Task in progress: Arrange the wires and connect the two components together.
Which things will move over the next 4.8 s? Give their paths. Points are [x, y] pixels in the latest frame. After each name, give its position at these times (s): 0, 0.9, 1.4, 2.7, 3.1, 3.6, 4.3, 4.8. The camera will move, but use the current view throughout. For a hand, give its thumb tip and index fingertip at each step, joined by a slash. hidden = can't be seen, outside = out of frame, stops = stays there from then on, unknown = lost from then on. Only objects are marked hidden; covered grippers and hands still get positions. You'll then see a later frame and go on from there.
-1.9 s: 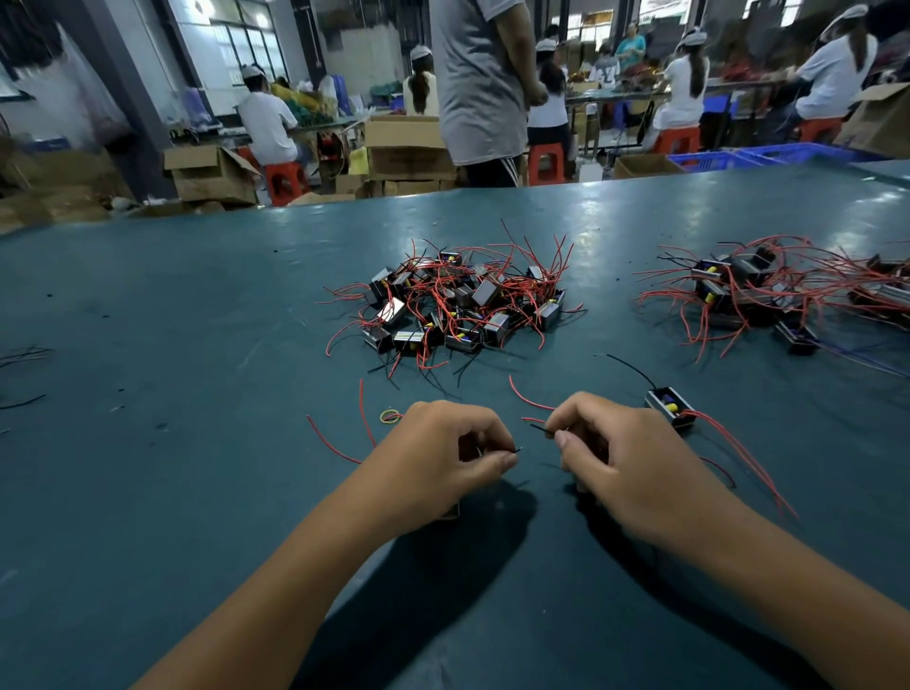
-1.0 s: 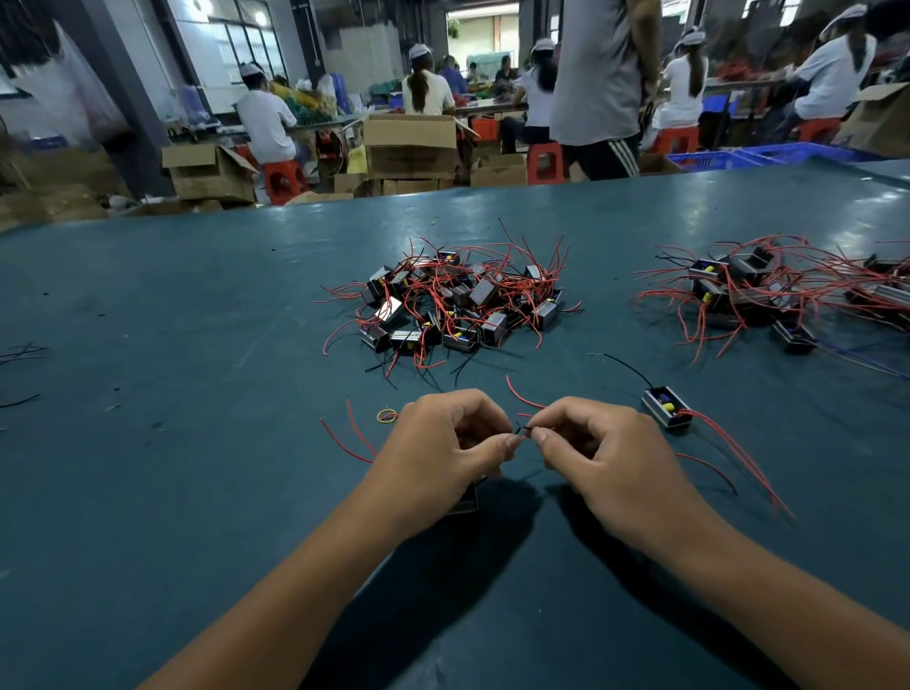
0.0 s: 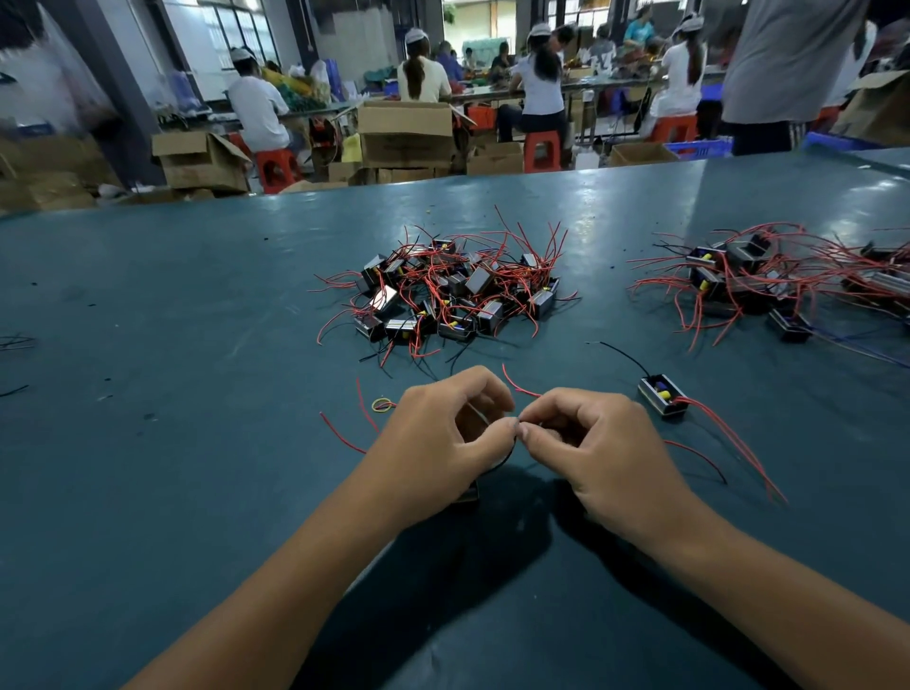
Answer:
left hand: [516, 422]/[510, 418] [509, 424]/[501, 446] [492, 417]/[494, 430] [512, 422]/[501, 442] [511, 430]/[527, 424] [517, 414]/[507, 439] [505, 433]/[513, 420] [513, 427]/[512, 416]

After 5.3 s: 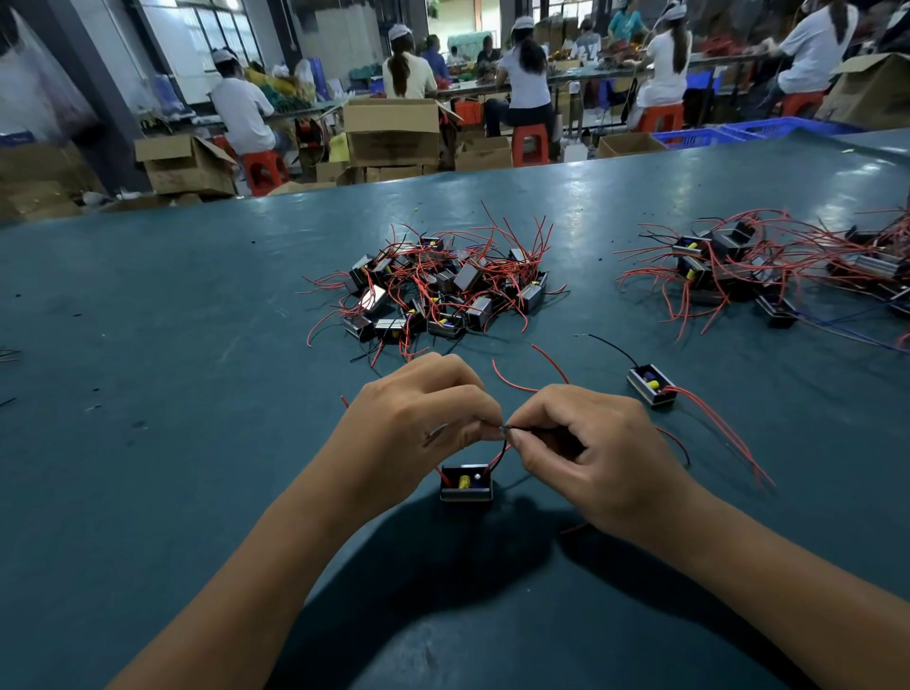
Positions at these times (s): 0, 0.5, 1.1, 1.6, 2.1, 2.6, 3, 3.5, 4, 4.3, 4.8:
black module with red and black wires: [465, 482] [464, 484] [469, 485] [468, 489] [471, 488] [481, 490] [484, 490] [482, 493] [476, 494] stops
black module with red and black wires: hidden hidden hidden [590, 490] [576, 482] [567, 476] [564, 472] [562, 472] [564, 427] stops
left hand: [497, 418]/[495, 419] [503, 418]/[500, 423] [508, 422]/[514, 435] [501, 439]/[511, 445] [504, 414]/[489, 432] [502, 415]/[498, 437] [504, 416]/[505, 436] [513, 423]/[513, 436] [505, 396]/[503, 410] [499, 404]/[493, 436] [501, 425]/[503, 415]
right hand: [513, 429]/[516, 436] [515, 434]/[518, 438] [516, 438]/[521, 438] [525, 423]/[527, 416] [528, 408]/[527, 417] [518, 403]/[522, 409] [517, 405]/[518, 413] [514, 408]/[518, 418] [515, 417]/[518, 425] [510, 425]/[516, 432] [515, 428]/[518, 430]

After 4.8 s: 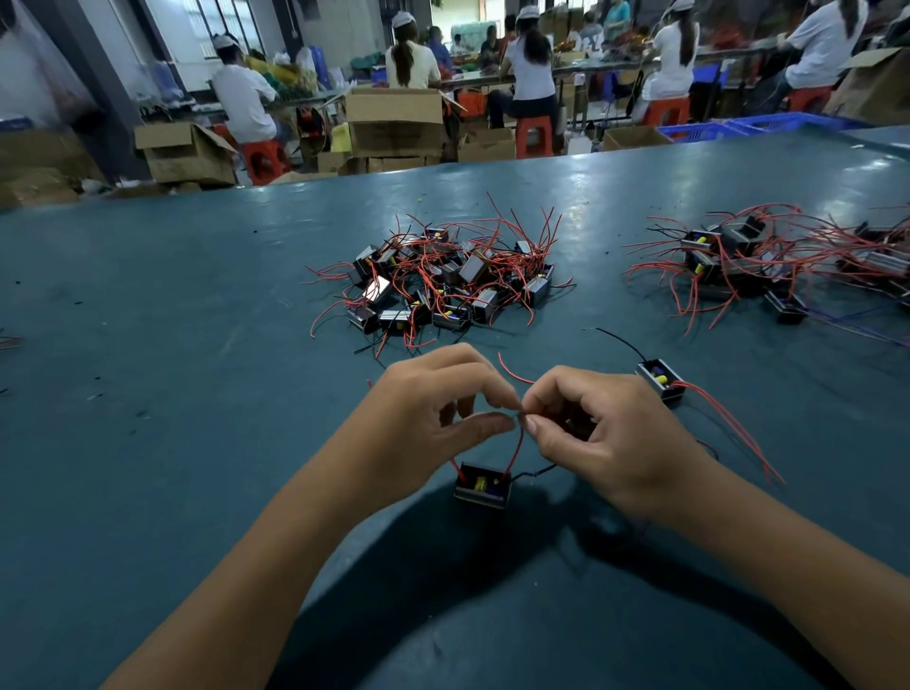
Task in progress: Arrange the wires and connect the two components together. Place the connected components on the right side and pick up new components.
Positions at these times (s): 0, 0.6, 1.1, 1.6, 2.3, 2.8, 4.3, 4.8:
black module with red and black wires: [482, 485] [482, 483] [481, 479] [489, 483] [495, 479] [483, 482] [511, 422] [531, 416]
black module with red and black wires: [574, 421] [572, 429] [576, 423] [581, 429] [577, 423] [588, 415] [557, 423] [562, 406]
left hand: [509, 418]/[512, 408] [515, 403]/[507, 429] [499, 396]/[502, 396] [513, 407]/[507, 404] [521, 387]/[501, 419] [525, 421]/[509, 434] [529, 411]/[514, 402] [562, 430]/[518, 402]
right hand: [524, 421]/[527, 423] [524, 424]/[521, 423] [525, 416]/[528, 420] [521, 425]/[525, 432] [524, 416]/[527, 423] [530, 403]/[536, 413] [530, 388]/[527, 399] [528, 404]/[526, 396]

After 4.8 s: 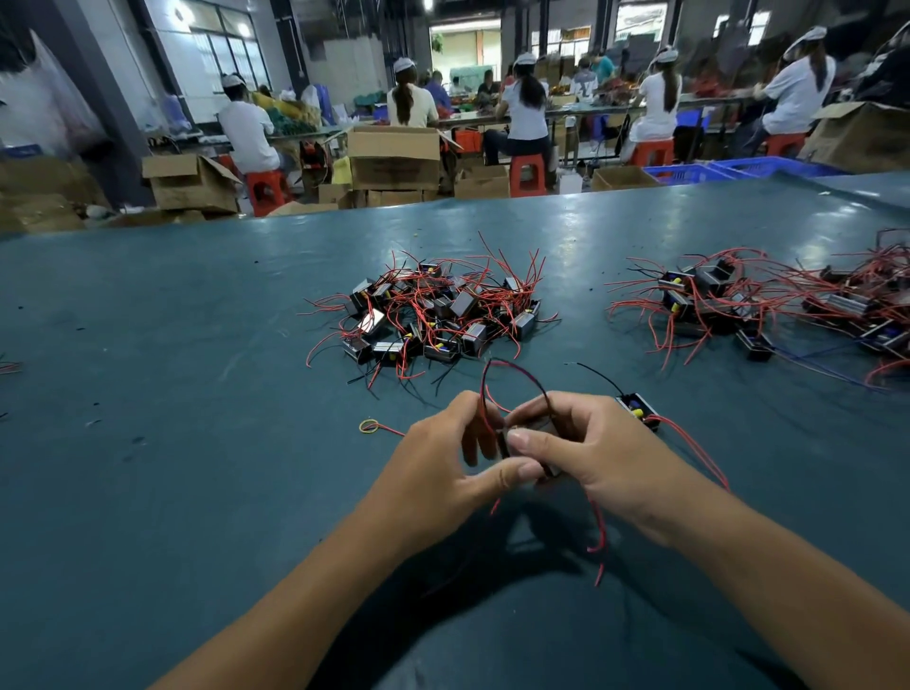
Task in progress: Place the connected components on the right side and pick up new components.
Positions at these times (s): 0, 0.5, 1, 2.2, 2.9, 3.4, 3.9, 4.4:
black module with red and black wires: [512, 448] [720, 350] [856, 273] hidden hidden hidden hidden hidden
black module with red and black wires: [540, 438] [740, 341] [868, 268] hidden hidden hidden hidden hidden
black module with red and black wires: [475, 337] [475, 337] [475, 337] [472, 339] [482, 326] [430, 426] [434, 418] [434, 381]
left hand: [539, 462]/[501, 434] [391, 433]/[415, 446] [377, 466]/[400, 471] [401, 382]/[410, 391] [384, 369]/[394, 384] [466, 415]/[460, 418] [456, 412]/[431, 401] [442, 392]/[427, 362]
right hand: [509, 436]/[508, 428] [697, 328]/[719, 331] [839, 256]/outside [450, 313]/[463, 328] [503, 318]/[486, 310] [522, 390]/[492, 396] [514, 420]/[496, 428] [527, 391]/[515, 386]

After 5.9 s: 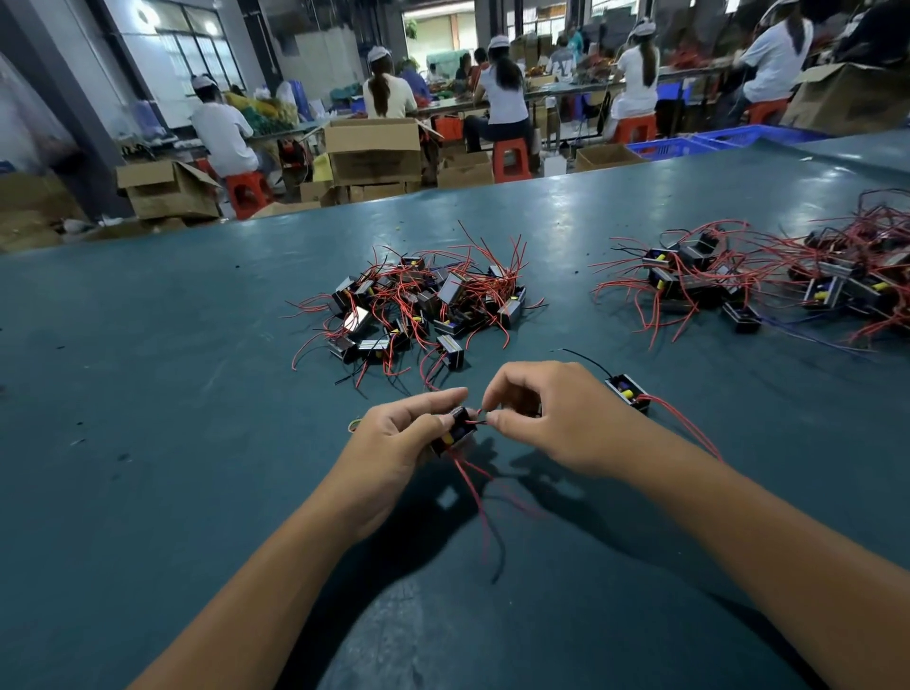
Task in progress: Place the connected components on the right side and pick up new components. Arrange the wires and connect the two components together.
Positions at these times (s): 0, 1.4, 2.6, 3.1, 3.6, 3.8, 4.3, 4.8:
black module with red and black wires: [454, 431] [438, 429] [424, 449] [412, 446] [408, 448] [406, 449] [400, 447] [395, 444]
left hand: [450, 419]/[469, 395] [439, 428]/[453, 414] [463, 438]/[460, 458] [447, 433]/[441, 452] [443, 432]/[440, 450] [441, 432]/[437, 451] [431, 422]/[432, 439] [427, 421]/[426, 441]
right hand: [488, 413]/[490, 415] [491, 426]/[501, 427] [512, 434]/[514, 445] [527, 399]/[527, 412] [501, 424]/[509, 430] [506, 409]/[514, 418] [494, 437]/[498, 439] [499, 421]/[511, 424]

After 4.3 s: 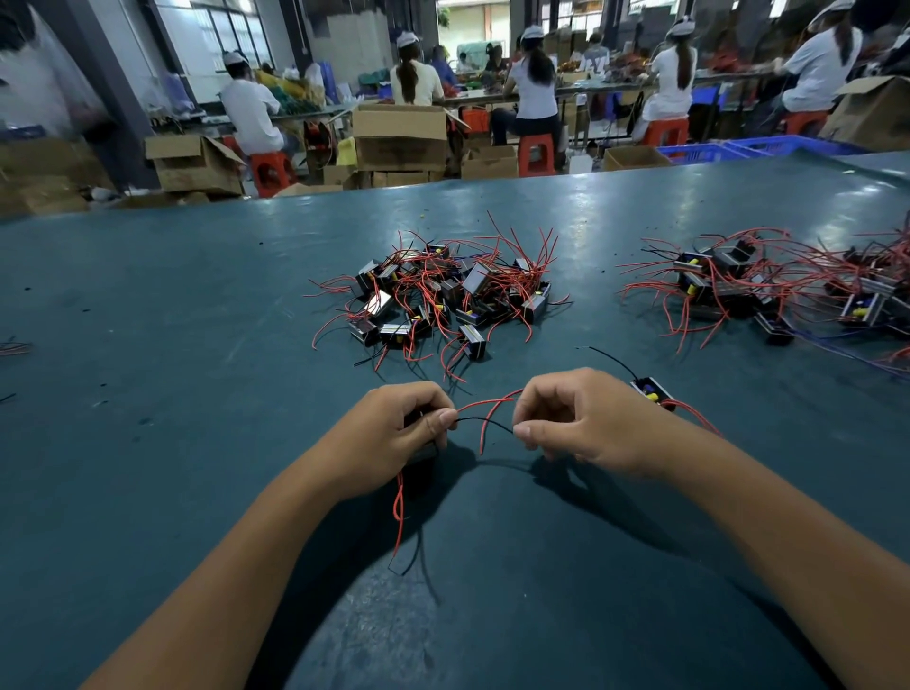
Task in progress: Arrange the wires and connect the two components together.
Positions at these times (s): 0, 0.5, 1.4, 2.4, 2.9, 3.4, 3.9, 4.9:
black module with red and black wires: [421, 431] [416, 428] [405, 426] hidden hidden hidden hidden [392, 464]
black module with red and black wires: [473, 341] [473, 341] [482, 331] [478, 407] [476, 408] [480, 427] [490, 429] [512, 434]
left hand: [453, 408]/[452, 426] [448, 408]/[447, 427] [439, 417]/[434, 432] [474, 411]/[471, 426] [459, 408]/[454, 430] [468, 425]/[458, 443] [474, 436]/[465, 453] [445, 408]/[443, 420]
right hand: [515, 428]/[521, 431] [522, 413]/[534, 417] [480, 308]/[486, 329] [488, 399]/[491, 393] [559, 349]/[557, 345] [500, 415]/[491, 397] [474, 446]/[439, 398] [514, 450]/[509, 424]

